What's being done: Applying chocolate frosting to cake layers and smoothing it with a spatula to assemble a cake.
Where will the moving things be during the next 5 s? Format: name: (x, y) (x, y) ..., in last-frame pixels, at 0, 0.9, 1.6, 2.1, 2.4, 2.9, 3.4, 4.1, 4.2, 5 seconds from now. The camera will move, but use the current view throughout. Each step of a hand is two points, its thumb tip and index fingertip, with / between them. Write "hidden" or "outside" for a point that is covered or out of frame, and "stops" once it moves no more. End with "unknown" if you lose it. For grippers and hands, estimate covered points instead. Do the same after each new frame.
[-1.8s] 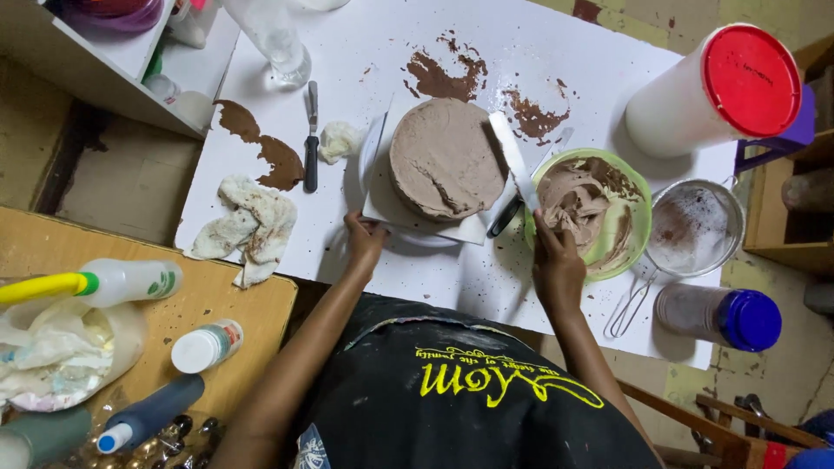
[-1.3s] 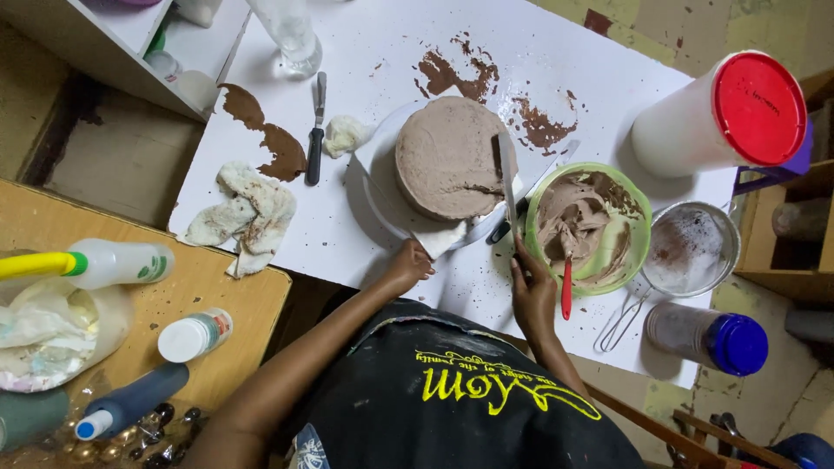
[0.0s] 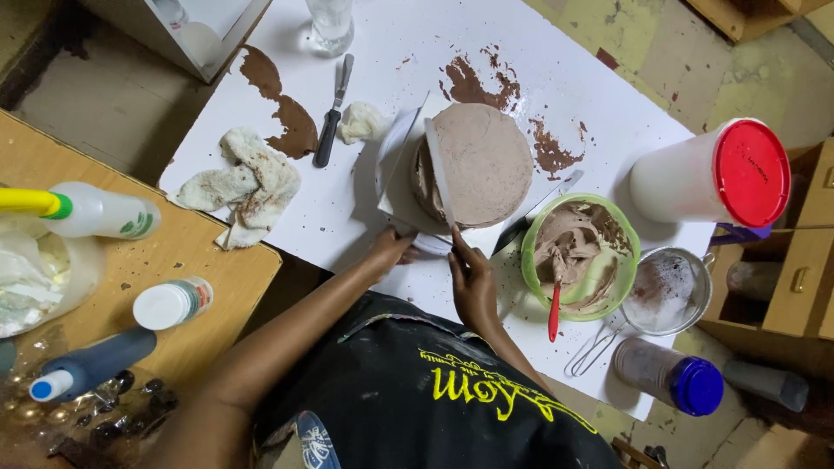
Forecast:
chocolate-frosted cake on white board and turntable: (474, 167) (482, 176) (469, 172) (457, 162) (459, 161) (463, 162) (464, 173) (455, 164) (460, 177) (448, 149)
long black-handled icing spatula: (444, 195) (462, 204) (491, 145) (441, 113) (441, 106) (511, 93) (432, 135) (445, 110) (447, 107) (442, 59)
left hand: (416, 232)/(406, 231) (403, 203)/(385, 202) (401, 208)/(396, 203) (406, 215)/(397, 234) (410, 216)/(388, 238) (403, 200)/(400, 204) (425, 126)/(411, 118) (384, 202)/(377, 193) (385, 196)/(381, 192) (369, 148)/(362, 148)
right hand: (452, 257)/(456, 228) (474, 257)/(475, 233) (535, 137)/(484, 143) (458, 113)/(430, 99) (476, 105)/(446, 93) (550, 73)/(521, 86) (447, 137)/(423, 128) unknown

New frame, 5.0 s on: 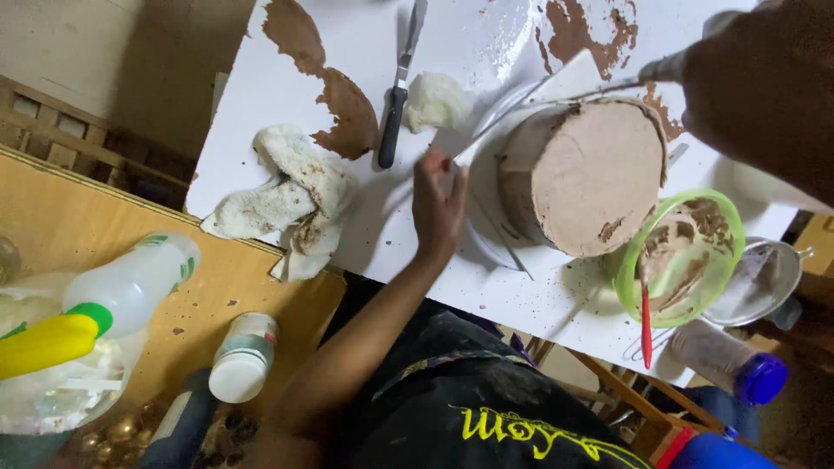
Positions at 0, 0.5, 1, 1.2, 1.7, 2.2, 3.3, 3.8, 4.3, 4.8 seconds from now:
chocolate-frosted cake on white board and turntable: (584, 176) (576, 176) (594, 195) (581, 196) (593, 201) (576, 204) (559, 201) (588, 181) (584, 166) (559, 152)
long black-handled icing spatula: (639, 78) (616, 164) (664, 99) (642, 134) (606, 239) (772, 231) (620, 206) (709, 312) (691, 244) (673, 240)
left hand: (472, 170)/(450, 153) (495, 198)/(461, 190) (498, 226)/(469, 211) (491, 232)/(471, 231) (503, 96)/(484, 63) (483, 269)/(476, 256) (483, 229)/(480, 224) (468, 190)/(457, 163) (507, 230)/(473, 174) (458, 168)/(449, 121)
right hand: (629, 132)/(648, 150) (611, 162)/(647, 178) (715, 82)/(752, 120) (645, 140)/(701, 174) (594, 244)/(622, 256) (763, 238)/(745, 221) (605, 217)/(638, 245) (729, 323)/(732, 325) (662, 302)/(676, 269) (648, 295)/(662, 260)

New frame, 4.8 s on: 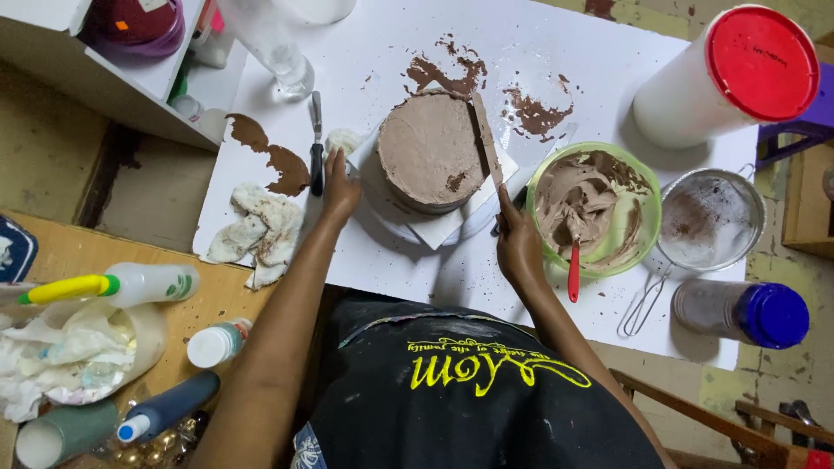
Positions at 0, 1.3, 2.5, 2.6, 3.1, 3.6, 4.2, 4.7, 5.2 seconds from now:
chocolate-frosted cake on white board and turntable: (433, 151) (434, 164) (452, 158) (452, 155) (446, 154) (445, 154) (437, 149) (435, 156) (431, 158)
long black-handled icing spatula: (494, 167) (443, 196) (521, 185) (520, 182) (490, 176) (493, 146) (503, 179) (439, 197) (440, 200)
left hand: (358, 181)/(342, 152) (350, 209)/(340, 184) (382, 239)/(382, 232) (391, 243)/(390, 238) (375, 219)/(351, 193) (369, 212)/(349, 186) (388, 237)/(372, 225) (368, 222)/(354, 208) (397, 203)/(445, 192)
right hand: (500, 217)/(501, 187) (470, 239)/(461, 209) (522, 243)/(527, 211) (521, 244)/(524, 212) (499, 231)/(496, 198) (512, 195)/(504, 165) (509, 235)/(507, 205) (466, 244)/(459, 216) (471, 237)/(447, 225)

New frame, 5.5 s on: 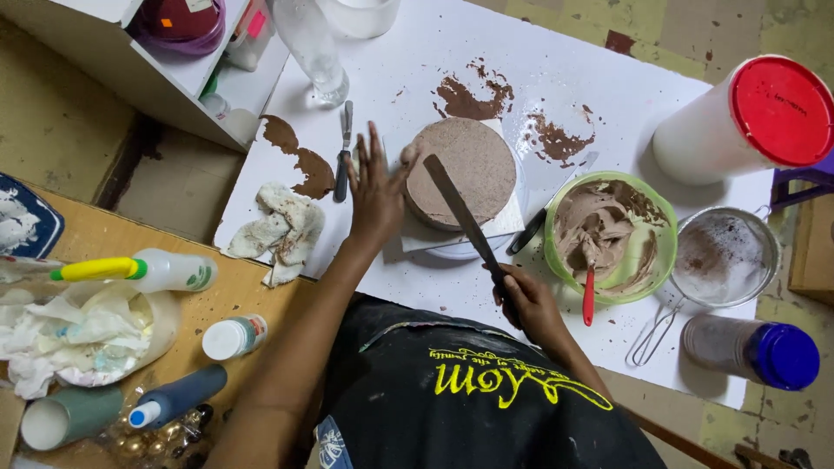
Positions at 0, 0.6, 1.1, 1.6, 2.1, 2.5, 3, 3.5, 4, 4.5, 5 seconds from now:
chocolate-frosted cake on white board and turntable: (460, 173) (460, 173) (460, 173) (460, 173) (472, 183) (479, 185) (484, 189) (483, 191) (464, 183) (474, 176) (459, 177)
long black-handled icing spatula: (474, 232) (481, 242) (461, 248) (453, 240) (433, 136) (412, 142) (388, 143) (414, 130) (426, 124) (392, 146) (449, 107)
left hand: (391, 182)/(428, 154) (421, 222)/(433, 210) (411, 237)/(443, 182) (377, 233)/(395, 206) (420, 245)/(402, 224) (433, 259)/(416, 241) (437, 263)/(421, 247) (433, 262)/(419, 245) (399, 225)/(384, 214) (399, 139)/(384, 126) (389, 188)/(373, 184)
right hand: (506, 277)/(493, 265) (499, 284)/(511, 263) (493, 292)/(493, 269) (499, 284)/(491, 267) (484, 127)/(440, 123) (435, 127)/(406, 134) (396, 140)/(390, 140) (431, 114)/(416, 117) (461, 122)/(431, 110) (398, 140)/(392, 141) (467, 83)/(454, 91)

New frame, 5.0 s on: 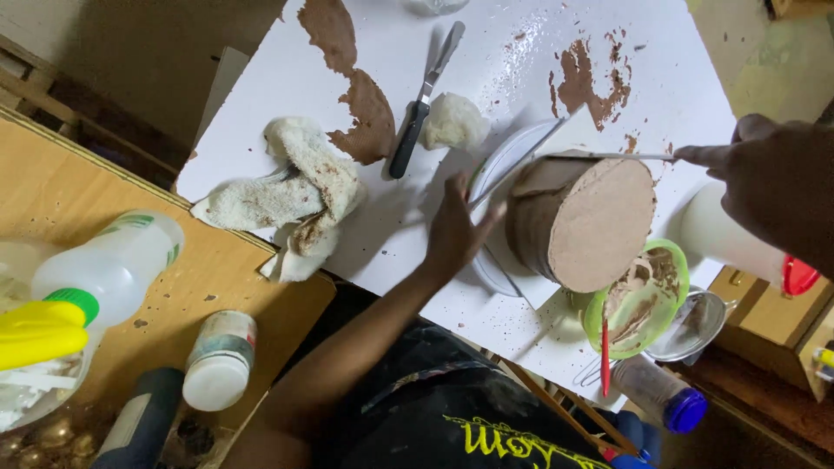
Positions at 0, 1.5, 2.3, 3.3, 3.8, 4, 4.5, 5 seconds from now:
chocolate-frosted cake on white board and turntable: (584, 223) (577, 235) (572, 218) (567, 220) (575, 214) (577, 212) (600, 227) (607, 240)
long black-handled icing spatula: (652, 156) (629, 192) (689, 189) (638, 163) (628, 260) (633, 283) (704, 256) (662, 265)
left hand: (501, 207)/(465, 175) (487, 240)/(468, 205) (501, 168)/(480, 140) (471, 247)/(465, 216) (508, 137)/(500, 106) (540, 108)/(528, 88) (472, 214)/(475, 171) (493, 196)/(516, 135)
right hand: (713, 153)/(675, 139) (658, 212)/(637, 174) (747, 222)/(717, 185) (678, 161)/(648, 149) (622, 245)/(635, 251) (621, 281)/(634, 295) (677, 329)/(706, 301) (637, 310)/(649, 284)

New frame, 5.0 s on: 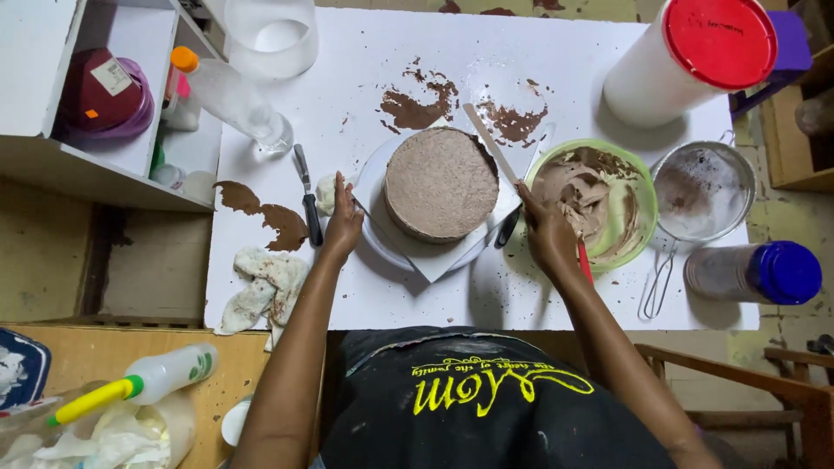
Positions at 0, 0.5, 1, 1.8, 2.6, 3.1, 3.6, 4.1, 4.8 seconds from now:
long black-handled icing spatula: (506, 169) (502, 192) (469, 209) (505, 206) (480, 235) (489, 233) (476, 234) (383, 222) (396, 243)
small crumpled white tissue wad: (327, 193) (327, 193) (327, 193) (327, 193) (327, 193) (341, 192) (336, 240) (386, 265) (417, 270)
left hand: (359, 214)/(335, 174) (361, 233)/(336, 193) (387, 278)/(355, 253) (370, 259)/(334, 246) (356, 262)/(329, 241) (348, 207)/(348, 195) (336, 244)/(323, 246) (414, 278)/(387, 248) (438, 285)/(433, 269)
right hand: (521, 213)/(516, 188) (525, 248)/(518, 223) (503, 251)/(494, 225) (523, 256)/(523, 242) (509, 272)/(503, 260) (525, 295)/(525, 284) (517, 283)/(507, 270) (447, 281)/(440, 230) (460, 293)/(463, 237)

